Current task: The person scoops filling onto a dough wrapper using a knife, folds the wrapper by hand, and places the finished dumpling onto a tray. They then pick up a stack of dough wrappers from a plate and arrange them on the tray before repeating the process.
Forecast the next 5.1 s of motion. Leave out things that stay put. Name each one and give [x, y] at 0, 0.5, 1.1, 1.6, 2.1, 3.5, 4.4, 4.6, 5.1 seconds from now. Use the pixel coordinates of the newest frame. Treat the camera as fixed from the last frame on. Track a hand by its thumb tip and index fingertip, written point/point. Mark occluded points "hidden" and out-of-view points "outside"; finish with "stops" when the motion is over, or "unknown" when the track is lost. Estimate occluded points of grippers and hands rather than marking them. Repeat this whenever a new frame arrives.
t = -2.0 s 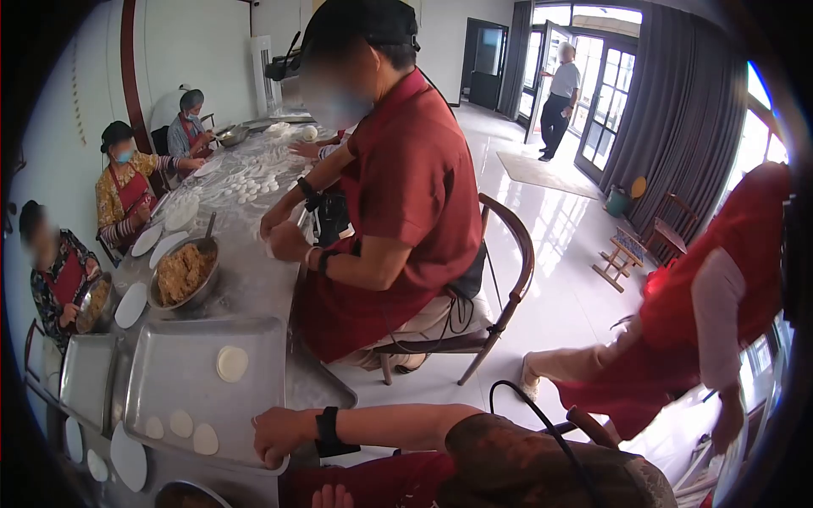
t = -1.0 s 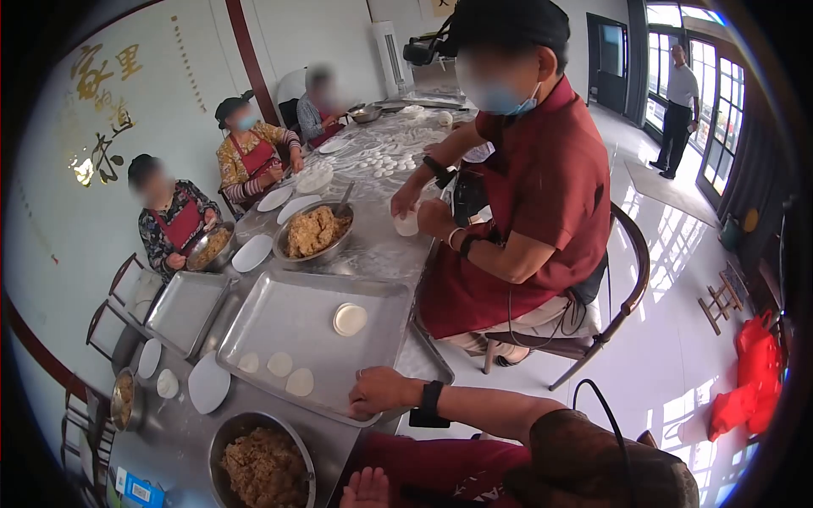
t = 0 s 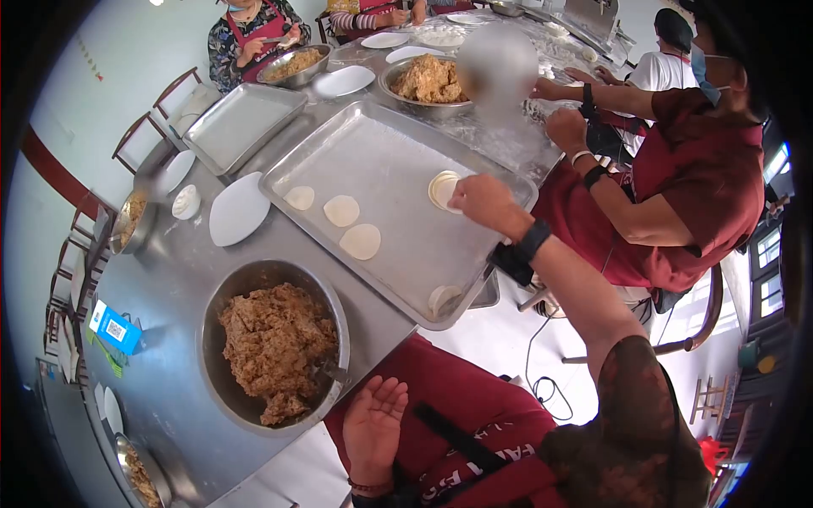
stack of round dough wrappers: [446, 190] [454, 194] [452, 195] [454, 196] [453, 199] [399, 370] [400, 407] [402, 406] [412, 412]
left hand: [361, 392]/[377, 381] [365, 386]/[380, 372] [361, 364]/[366, 341] [359, 357]/[348, 331] [357, 343]/[344, 318] [360, 380]/[386, 349] [371, 407]/[386, 387] [373, 406]/[389, 386] [392, 416]/[405, 390]
right hand: [452, 205]/[461, 202] [453, 176]/[454, 172] [446, 188]/[451, 178] [450, 185]/[461, 179] [449, 193]/[464, 183] [323, 268]/[325, 265] [264, 214]/[268, 224] [262, 217]/[264, 226] [286, 219]/[281, 236]

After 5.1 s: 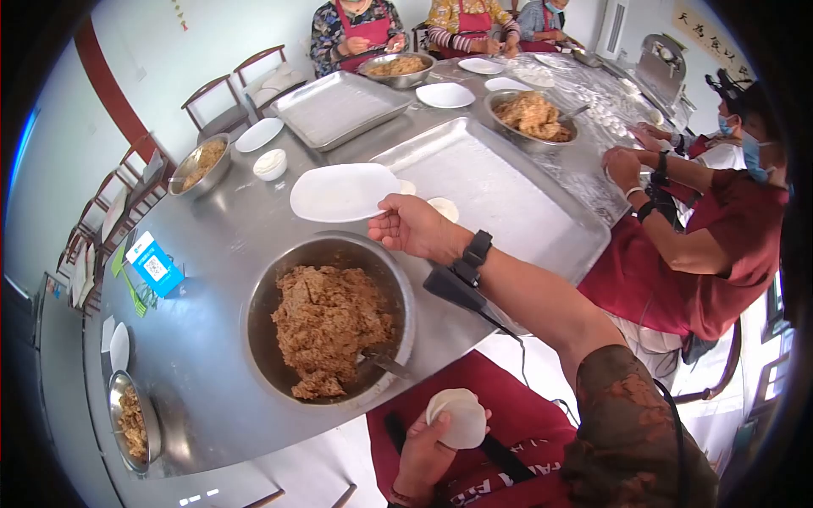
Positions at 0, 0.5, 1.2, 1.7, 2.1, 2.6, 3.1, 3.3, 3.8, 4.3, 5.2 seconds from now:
stack of round dough wrappers: [457, 418] [399, 436] [390, 443] [450, 343] [449, 336] stops
white plate: [344, 192] [475, 324] [455, 355] [459, 328] stops
round dough wrapper: [404, 188] [404, 188] [404, 188] [404, 188] [404, 188] [404, 188] [404, 188] [399, 191] [400, 192] [442, 206] [446, 215]
left hand: [446, 415]/[460, 394] [390, 443]/[400, 421] [383, 447]/[393, 423] [450, 338]/[454, 323] [428, 392]/[429, 372] [449, 412]/[467, 405] [435, 425]/[452, 418] [428, 416]/[446, 411] stops
right hand: [383, 203]/[374, 217] [536, 347]/[523, 370] [498, 374]/[488, 383] [504, 343]/[492, 353] [509, 358]/[518, 375] [464, 208]/[474, 215] [413, 187]/[417, 183] [415, 185]/[417, 183] [414, 188]/[420, 184] [450, 205]/[459, 208] [440, 204]/[441, 200]

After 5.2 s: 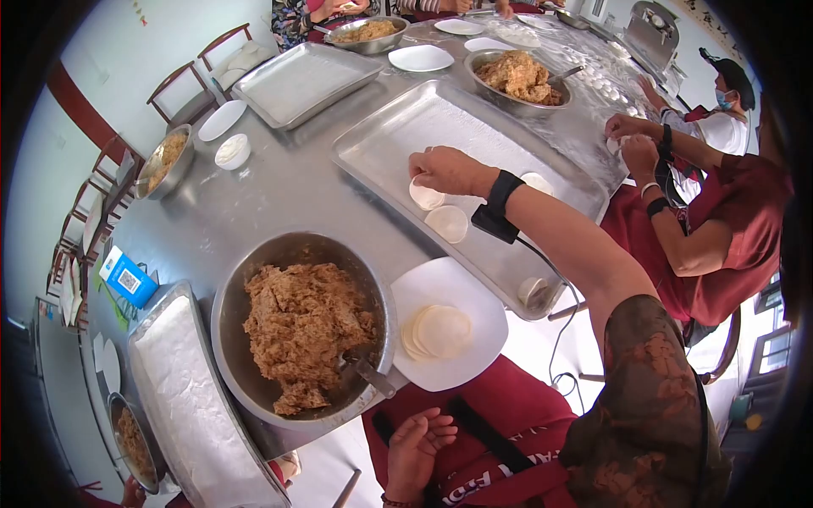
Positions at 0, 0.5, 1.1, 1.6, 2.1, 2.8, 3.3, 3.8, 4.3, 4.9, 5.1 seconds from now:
round dough wrapper: [427, 193] [451, 215] [451, 221] [446, 223] [442, 226] [450, 211] [422, 308] stops
round dough wrapper: [427, 196] [449, 218] [450, 222] [444, 224] [440, 227] [447, 212] [412, 309] stops
round dough wrapper: [446, 224] [446, 224] [452, 225] [446, 226] [442, 228] [447, 214] [402, 311] stops
round dough wrapper: [536, 185] [536, 185] [536, 185] [536, 185] [536, 185] [536, 185] [536, 185] [531, 190] [530, 210] [432, 425] [424, 431]
left hand: [421, 421]/[435, 411] [425, 422]/[440, 413] [423, 422]/[438, 413] [421, 423]/[435, 414] [426, 434]/[438, 423] [430, 437]/[442, 425] [432, 435]/[444, 425] [431, 417]/[444, 409] [437, 426]/[451, 415] [425, 439]/[438, 410] [425, 448]/[427, 420]
right hand: [419, 181]/[420, 176] [446, 203]/[455, 201] [449, 223]/[459, 204] [446, 225]/[453, 210] [447, 228]/[451, 212] [462, 214]/[465, 200] [474, 225]/[471, 217] [531, 208]/[537, 189] [537, 213]/[538, 208] [457, 434]/[447, 413] [452, 429]/[442, 408]

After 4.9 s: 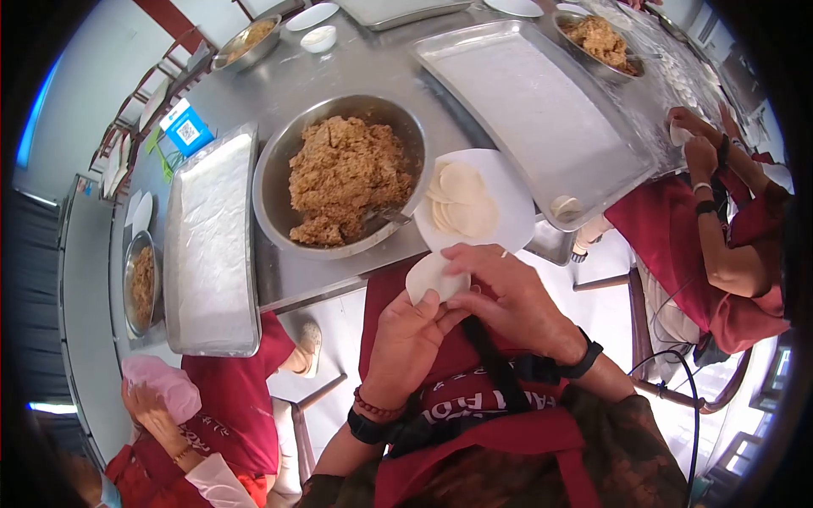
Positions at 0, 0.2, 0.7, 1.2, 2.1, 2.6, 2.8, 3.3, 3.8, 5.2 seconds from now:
round dough wrapper: [436, 278] [426, 286] [362, 299] [345, 302] [352, 288] [347, 285] [346, 284] [347, 282] [345, 286] [346, 292]
flat metal filling knife: [393, 216] [393, 216] [393, 216] [370, 208] [384, 217] [375, 210] [378, 216] [390, 214] [389, 259] [391, 308]
left hand: [424, 289]/[446, 270] [421, 302]/[433, 276] [357, 304]/[371, 278] [332, 298]/[351, 280] [333, 281]/[357, 265] [323, 277]/[350, 261] [320, 277]/[348, 260] [313, 274]/[346, 256] [303, 279]/[343, 258] [299, 288]/[345, 268]
right hand: [458, 295]/[455, 267] [454, 292]/[451, 271] [418, 246]/[425, 217] [377, 211]/[378, 202] [384, 220]/[388, 217] [377, 209]/[378, 208] [378, 215]/[383, 214] [407, 189]/[398, 206] [423, 244]/[411, 248] [429, 341]/[414, 319]

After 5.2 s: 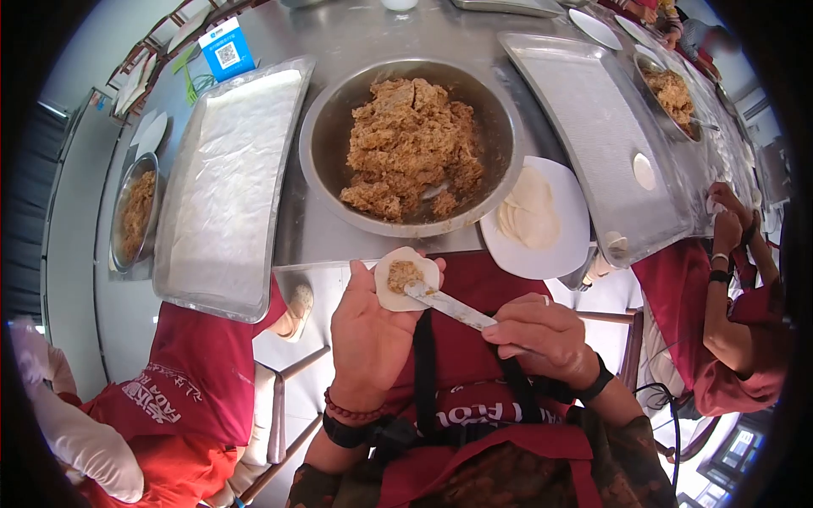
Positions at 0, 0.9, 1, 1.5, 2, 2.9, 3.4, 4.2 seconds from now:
round dough wrapper: [406, 279] [415, 265] [415, 264] [412, 263] [414, 269] [432, 281] [461, 286] [490, 292]
flat metal filling knife: [460, 310] [481, 205] [479, 203] [485, 211] [455, 277] [475, 203] [485, 202] [485, 202]
left hand: [349, 263]/[408, 251] [364, 243]/[416, 234] [363, 242]/[415, 231] [356, 242]/[413, 229] [353, 250]/[419, 236] [372, 256]/[437, 247] [404, 258]/[461, 251] [505, 291]/[502, 259]
right hand: [492, 352]/[490, 329] [488, 210]/[483, 202] [487, 207]/[482, 200] [526, 196]/[503, 200] [488, 322]/[483, 302] [489, 216]/[482, 198] [499, 315]/[501, 284] [506, 282]/[507, 271]

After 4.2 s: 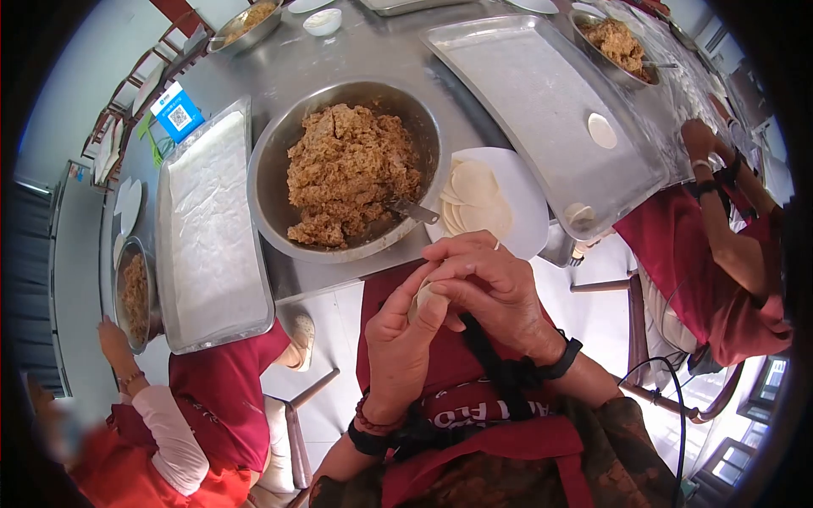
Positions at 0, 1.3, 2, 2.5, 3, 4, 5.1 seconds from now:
round dough wrapper: [426, 300] [446, 287] [451, 307] [455, 311] [450, 323] [439, 310] [448, 301]
left hand: [438, 296]/[437, 263] [435, 300]/[430, 260] [461, 306]/[446, 260] [443, 303]/[459, 281] [415, 287]/[455, 280] [390, 283]/[464, 281] [412, 286]/[454, 282]
right hand: [440, 287]/[438, 276] [463, 282]/[451, 269] [469, 291]/[457, 280] [465, 303]/[466, 296] [465, 314]/[462, 310] [448, 314]/[449, 304] [454, 306]/[453, 293]

